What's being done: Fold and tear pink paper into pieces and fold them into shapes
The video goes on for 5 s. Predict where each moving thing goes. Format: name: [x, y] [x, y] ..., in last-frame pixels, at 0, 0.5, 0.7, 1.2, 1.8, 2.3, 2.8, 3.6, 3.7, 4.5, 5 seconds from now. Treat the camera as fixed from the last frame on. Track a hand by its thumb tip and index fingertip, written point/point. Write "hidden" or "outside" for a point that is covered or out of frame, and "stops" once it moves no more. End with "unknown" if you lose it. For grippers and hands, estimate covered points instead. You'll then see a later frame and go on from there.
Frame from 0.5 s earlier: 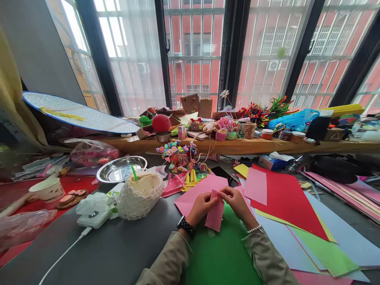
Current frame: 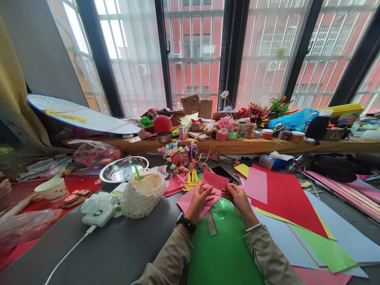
small folded pink paper: [216, 183] [208, 182] [207, 180] [213, 183] [216, 183] [215, 182] [214, 183] [211, 184] stops
left hand: [213, 188]/[211, 184] [212, 188]/[211, 192] [210, 187]/[209, 191] [213, 190]/[210, 193] [219, 195]/[213, 186] [219, 196]/[213, 187] [218, 196]/[212, 186] [216, 194]/[211, 186] [215, 193]/[210, 185] [216, 192]/[208, 188] [215, 192]/[207, 187]
right hand: [226, 184]/[225, 187] [215, 193]/[217, 198] [215, 195]/[215, 197] [217, 197]/[214, 196] [219, 191]/[219, 193] [218, 192]/[218, 190] [219, 191]/[218, 195] [217, 192]/[218, 199] [216, 194]/[217, 199] [215, 195]/[216, 201] [215, 195]/[217, 197]

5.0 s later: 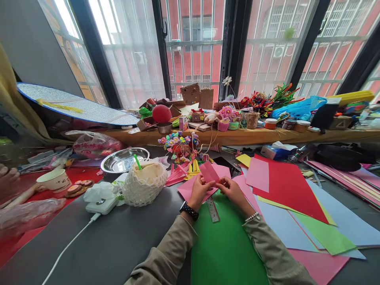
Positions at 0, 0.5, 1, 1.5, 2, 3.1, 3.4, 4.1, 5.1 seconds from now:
small folded pink paper: [209, 173] [209, 173] [213, 175] [213, 183] [218, 190] [216, 188] [217, 192] stops
left hand: [217, 181]/[208, 176] [218, 181]/[211, 177] [220, 184]/[213, 176] [216, 179]/[213, 177] [219, 183]/[220, 186] [215, 180]/[217, 182] [219, 183]/[220, 185] [220, 185]/[221, 188] [221, 185]/[219, 191]
right hand: [216, 184]/[218, 186] [219, 180]/[219, 186] [224, 177]/[225, 183] [220, 182]/[221, 187] [222, 180]/[222, 178] [222, 184]/[215, 177] [223, 179]/[218, 179] [220, 179]/[218, 181] [222, 180]/[223, 186]

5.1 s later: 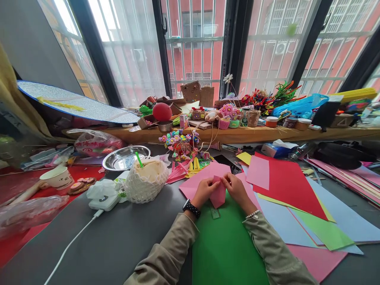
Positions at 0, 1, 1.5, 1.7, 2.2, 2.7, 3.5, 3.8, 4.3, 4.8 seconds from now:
small folded pink paper: [218, 192] [220, 193] [219, 191] [218, 188] [219, 170] [214, 174] [215, 173] [216, 173] [216, 173] [220, 172]
left hand: [221, 183]/[219, 189] [223, 185]/[222, 189] [223, 183]/[217, 190] [223, 183]/[218, 189] [210, 171]/[209, 168] [217, 177]/[214, 176] [216, 178]/[205, 167] [215, 179]/[204, 167] [219, 182]/[209, 169] [221, 183]/[213, 170]
right hand: [222, 178]/[223, 184] [222, 176]/[225, 183] [224, 176]/[225, 182] [225, 175]/[226, 181] [226, 173]/[227, 177] [218, 180]/[218, 186] [223, 182]/[218, 181] [220, 182]/[218, 182] [222, 179]/[222, 179] [221, 179]/[223, 180]

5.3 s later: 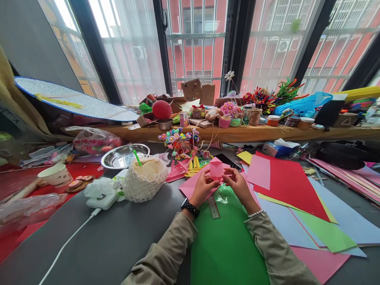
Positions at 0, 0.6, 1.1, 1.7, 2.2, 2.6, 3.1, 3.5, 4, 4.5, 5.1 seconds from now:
small folded pink paper: [217, 171] [217, 172] [214, 172] [213, 171] [213, 172] [214, 172] [213, 173] [211, 171] [210, 172] stops
left hand: [221, 183]/[214, 170] [222, 182]/[216, 174] [218, 178]/[211, 171] [218, 177]/[211, 171] [217, 177]/[210, 173] [219, 179]/[212, 172] [218, 178]/[212, 173] stops
right hand: [223, 176]/[223, 171] [222, 177]/[220, 181] [221, 178]/[219, 182] [219, 181]/[217, 185] [218, 182]/[218, 186] [220, 179]/[221, 182] [222, 176]/[221, 182] [217, 182]/[215, 186] [218, 182]/[217, 185] stops

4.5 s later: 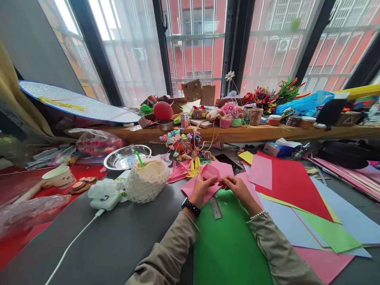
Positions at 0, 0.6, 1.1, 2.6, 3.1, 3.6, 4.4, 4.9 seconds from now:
small folded pink paper: [211, 174] [211, 174] [211, 175] [218, 175] [218, 176] [220, 180] stops
left hand: [218, 177]/[216, 177] [218, 178]/[215, 177] [219, 178]/[214, 178] [208, 170]/[209, 172] [212, 173]/[211, 173] [216, 177]/[215, 175] [216, 174]/[216, 179] [217, 177]/[217, 178]
right hand: [222, 179]/[219, 184] [221, 180]/[220, 184] [221, 179]/[222, 185] [226, 175]/[226, 178] [226, 175]/[226, 177] [225, 177]/[224, 176] stops

